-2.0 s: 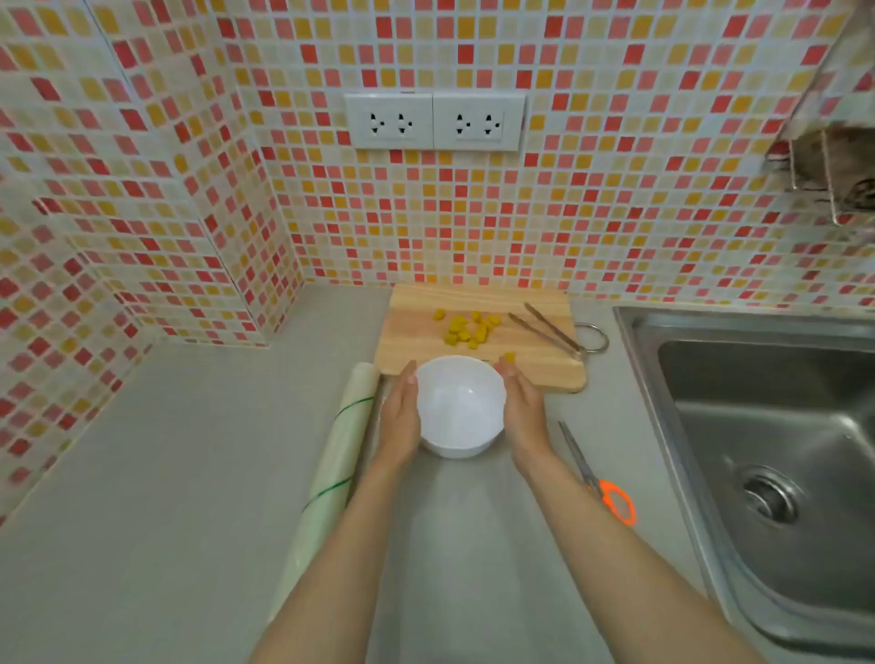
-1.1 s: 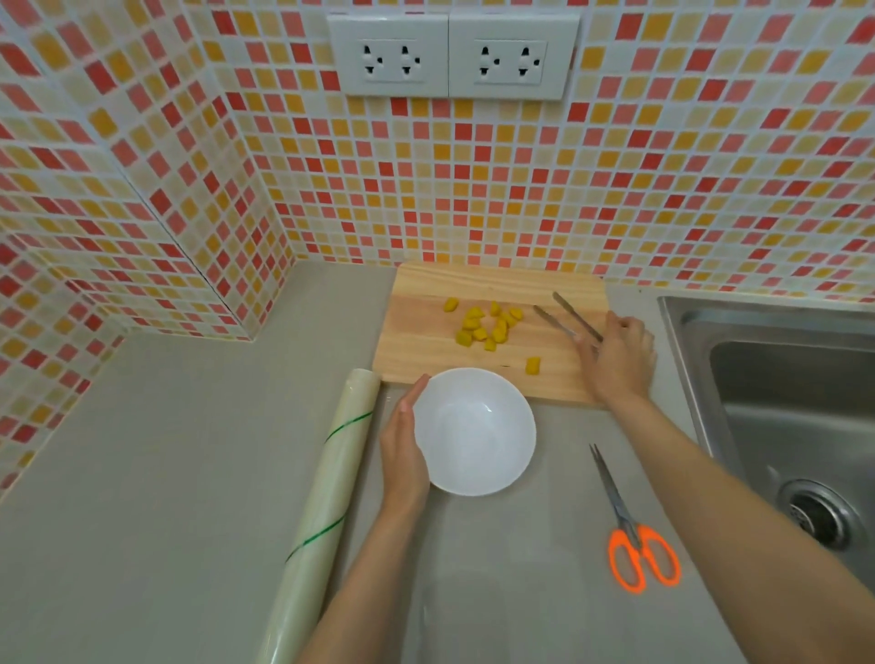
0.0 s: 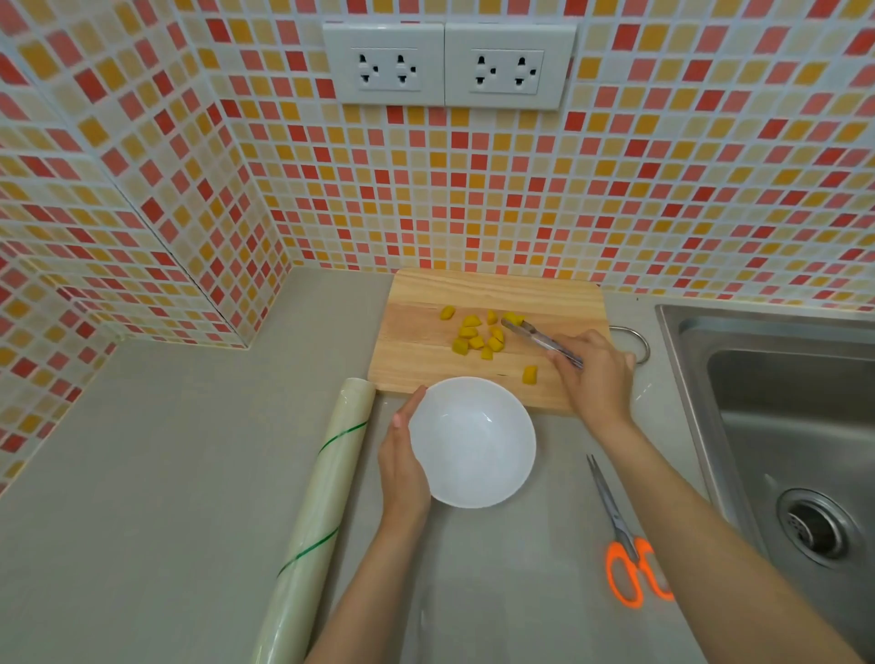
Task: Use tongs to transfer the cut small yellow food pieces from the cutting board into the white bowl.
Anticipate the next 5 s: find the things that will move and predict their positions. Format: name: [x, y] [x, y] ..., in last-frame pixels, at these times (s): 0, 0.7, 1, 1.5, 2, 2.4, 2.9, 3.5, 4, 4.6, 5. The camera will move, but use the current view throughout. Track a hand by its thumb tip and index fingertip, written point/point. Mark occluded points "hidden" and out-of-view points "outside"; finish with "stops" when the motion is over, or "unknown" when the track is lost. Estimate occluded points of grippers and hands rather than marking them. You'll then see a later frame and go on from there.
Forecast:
metal tongs: [551, 345] [565, 371] [569, 387] [521, 414] [531, 361] [539, 360] [504, 435] [499, 347] [511, 404] [537, 353] [537, 356]
small yellow food piece: [513, 319] [481, 468] stops
small yellow food piece: [530, 374] [530, 374] [530, 372] [473, 415] [452, 419] stops
small yellow food piece: [498, 333] [498, 333] [498, 333] [498, 333] [498, 333] [495, 336] [461, 478] stops
small yellow food piece: [461, 345] [461, 345] [461, 345] [461, 345] [461, 345] [461, 345] [461, 345] [460, 341] [463, 399] [459, 450] [459, 450]
right hand: [551, 350]/[552, 334] [566, 390]/[567, 358] [569, 397]/[572, 377] [524, 425]/[517, 395] [534, 370]/[543, 350] [540, 364]/[537, 351] [508, 436]/[494, 407] [501, 349]/[494, 333] [516, 414]/[509, 395] [531, 364]/[535, 340] [540, 362]/[539, 350]

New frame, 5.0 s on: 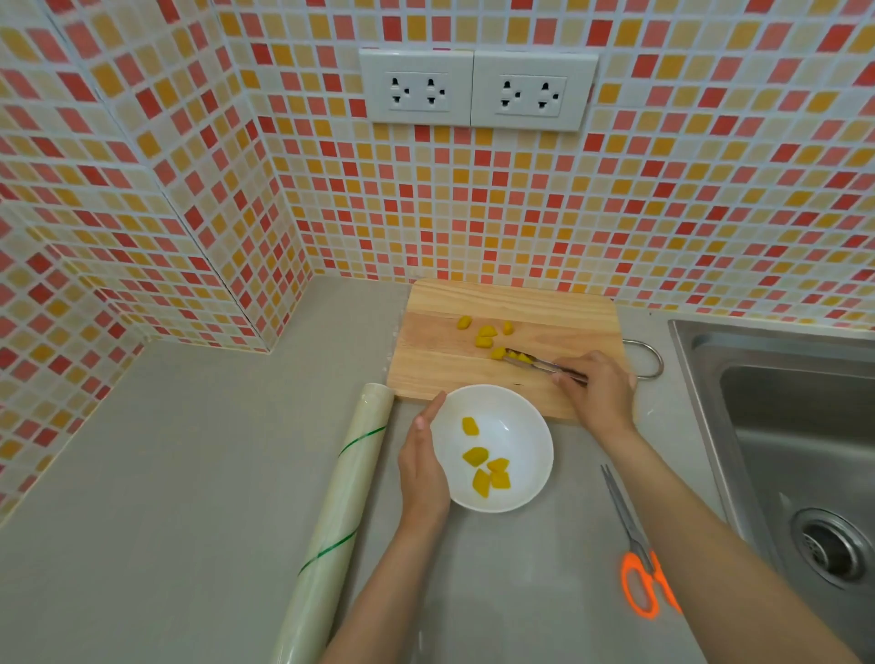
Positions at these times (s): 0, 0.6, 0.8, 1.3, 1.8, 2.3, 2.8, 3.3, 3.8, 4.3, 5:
metal tongs: [552, 367] [533, 427] [546, 390] [515, 348] [518, 346] [534, 382] [548, 400] [547, 345] [511, 431] [527, 365] [501, 336]
small yellow food piece: [524, 359] [492, 443] stops
small yellow food piece: [499, 353] [465, 441] stops
small yellow food piece: [484, 342] [484, 342] [484, 342] [484, 342] [491, 331] [486, 357] [474, 449] [474, 449] [474, 449] [474, 449] hidden
small yellow food piece: [507, 327] [507, 327] [507, 327] [507, 327] [507, 327] [507, 327] [507, 327] [512, 326] [463, 427] [461, 473] [461, 473]
right hand: [556, 373]/[554, 361] [534, 435]/[524, 407] [548, 402]/[543, 374] [516, 357]/[521, 340] [519, 351]/[520, 346] [539, 391]/[534, 378] [546, 410]/[542, 376] [546, 346]/[548, 337] [516, 436]/[507, 415] [524, 378]/[529, 357] [500, 336]/[507, 330]

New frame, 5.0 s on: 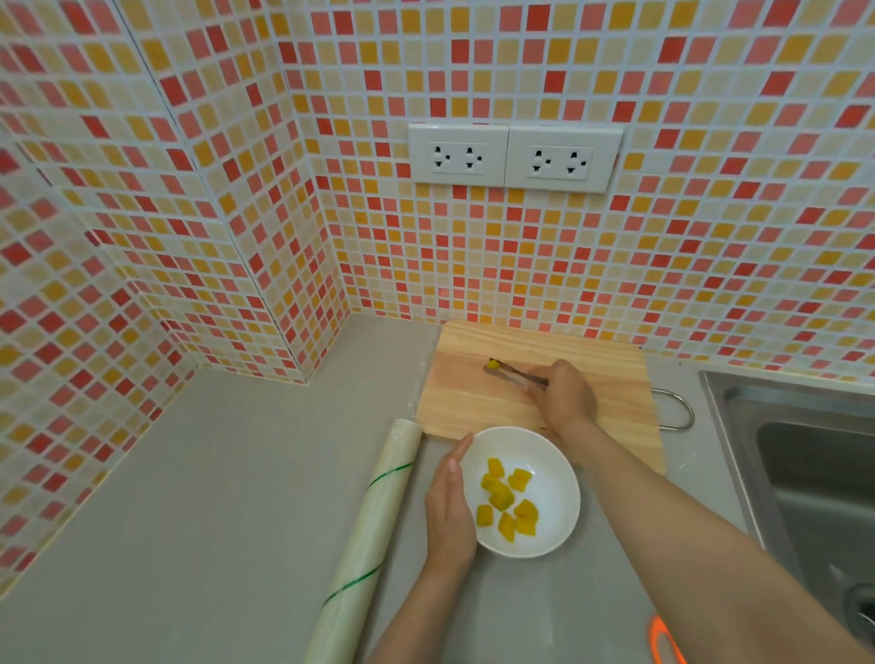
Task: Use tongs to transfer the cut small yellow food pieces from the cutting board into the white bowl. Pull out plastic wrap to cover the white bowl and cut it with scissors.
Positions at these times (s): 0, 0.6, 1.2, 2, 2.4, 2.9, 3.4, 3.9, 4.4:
metal tongs: [528, 379] [587, 489] [606, 436] [617, 462] stops
roll of plastic wrap with green stripes: [357, 568] [357, 568] [357, 568] [357, 568] [364, 575] [440, 514] [477, 499] [471, 514] [457, 473]
small yellow food piece: [492, 364] [529, 482] [531, 494] [531, 494] [531, 494] hidden hidden hidden hidden
left hand: [453, 456]/[475, 433] [451, 455]/[474, 434] [439, 446]/[439, 409] [363, 501]/[369, 470] [351, 497]/[376, 473] [434, 475]/[420, 414] [479, 462]/[466, 411] [484, 444]/[492, 445] [474, 399]/[477, 392]
right hand: [527, 379]/[533, 373] [586, 488]/[570, 461] [604, 448]/[614, 441] [435, 496]/[441, 451] [376, 558]/[380, 527] [459, 479]/[459, 483] [522, 458]/[515, 471] [533, 453]/[526, 465] [494, 537]/[486, 572]

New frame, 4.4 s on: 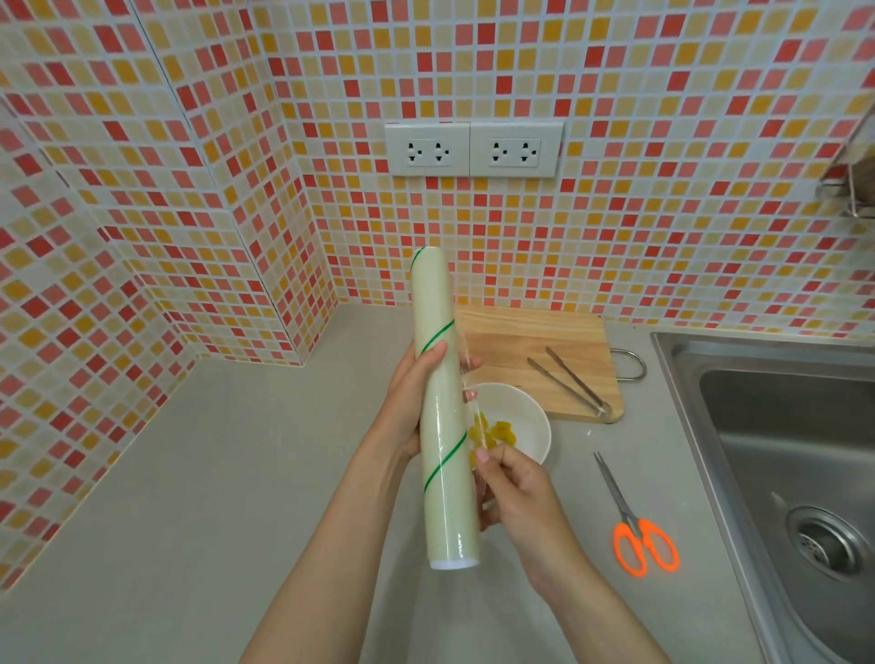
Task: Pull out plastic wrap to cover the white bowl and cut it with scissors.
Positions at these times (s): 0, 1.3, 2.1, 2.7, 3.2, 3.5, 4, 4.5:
roll of plastic wrap with green stripes: [443, 408] [446, 415] [450, 383] [434, 378] [426, 395] [427, 399] [430, 409] [424, 418]
left hand: [452, 340]/[455, 342] [453, 317]/[453, 277] [454, 302]/[438, 255] [451, 303]/[435, 262] [443, 314]/[430, 285] [452, 335]/[434, 286] [454, 353]/[448, 312] [453, 362]/[459, 320]
right hand: [475, 449]/[470, 478] [526, 277]/[528, 282] [575, 263]/[550, 273] [495, 322]/[458, 337] [520, 322]/[505, 343] [552, 333]/[531, 349] [585, 351]/[560, 361] [593, 376]/[572, 370]

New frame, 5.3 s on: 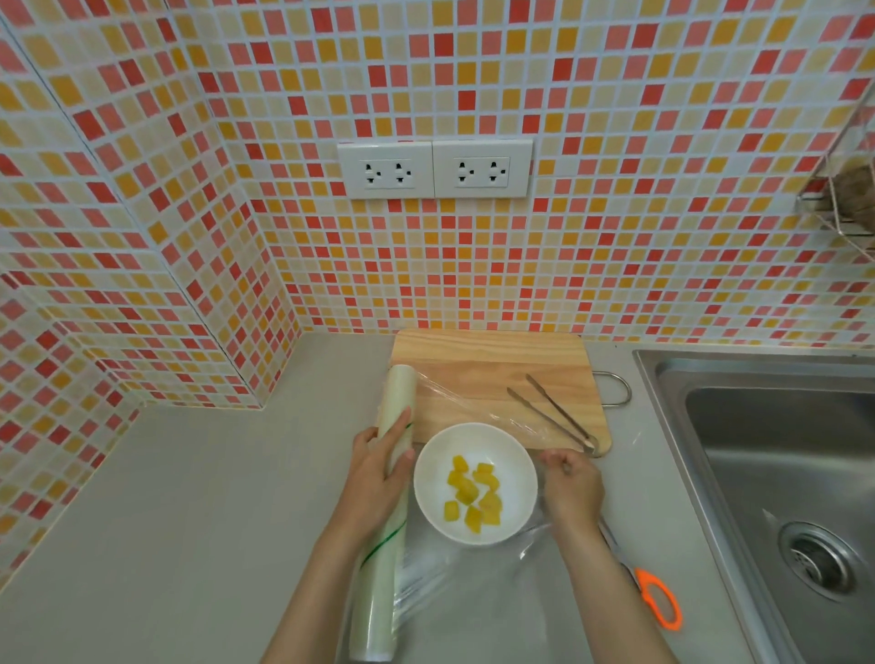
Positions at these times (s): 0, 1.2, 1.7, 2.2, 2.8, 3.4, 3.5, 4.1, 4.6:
left hand: [411, 445]/[409, 405] [410, 453]/[411, 424] [411, 456]/[411, 426] [412, 454]/[411, 426] stops
right hand: [552, 456]/[538, 456] [519, 455]/[507, 470] [513, 470]/[519, 477] [541, 433]/[546, 460] [493, 403]/[467, 416] [601, 473]/[593, 443] [565, 493]/[577, 465] [531, 490]/[521, 473] [511, 438]/[504, 428]

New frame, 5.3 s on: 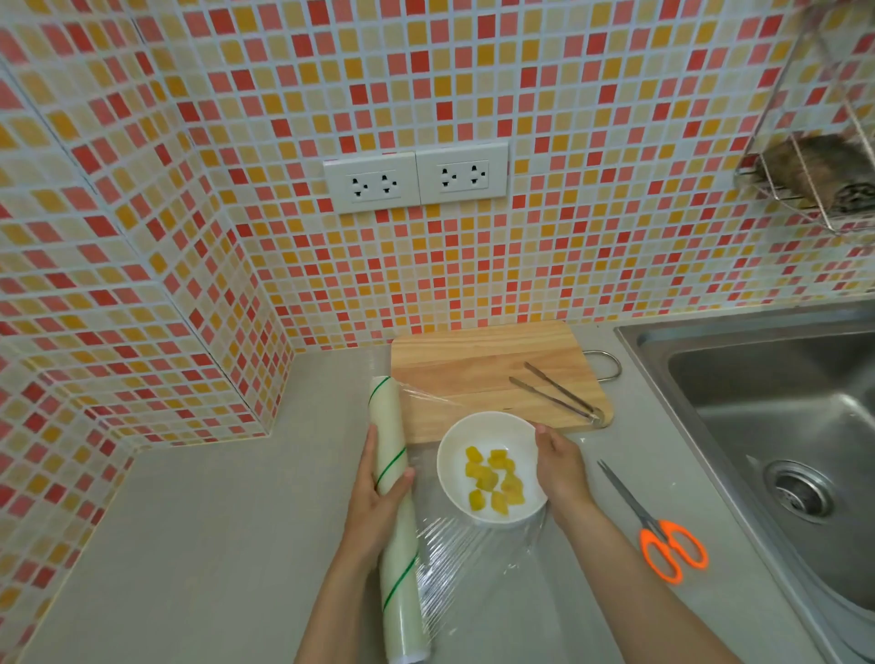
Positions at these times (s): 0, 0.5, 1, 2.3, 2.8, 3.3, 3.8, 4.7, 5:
roll of plastic wrap with green stripes: [395, 518] [394, 514] [395, 508] [393, 515] [394, 516] [389, 518] [387, 518] [380, 523] [376, 527]
orange-handled scissors: [654, 526] [654, 526] [656, 536] [439, 662] [427, 617] [392, 584] [380, 545] [369, 473] [371, 450]
left hand: [412, 469]/[373, 421] [398, 456]/[379, 418] [398, 456]/[381, 419] [388, 463]/[369, 429] [387, 464]/[370, 432] [381, 465]/[365, 432] [378, 466]/[361, 432] [370, 470]/[354, 435] [367, 473]/[351, 438]
right hand: [540, 429]/[516, 424] [575, 432]/[568, 431] [659, 524]/[661, 515] [435, 651]/outside [420, 600]/[444, 635] [391, 560]/[421, 602] [384, 513]/[412, 557] [371, 440]/[387, 478] [371, 420]/[380, 448]

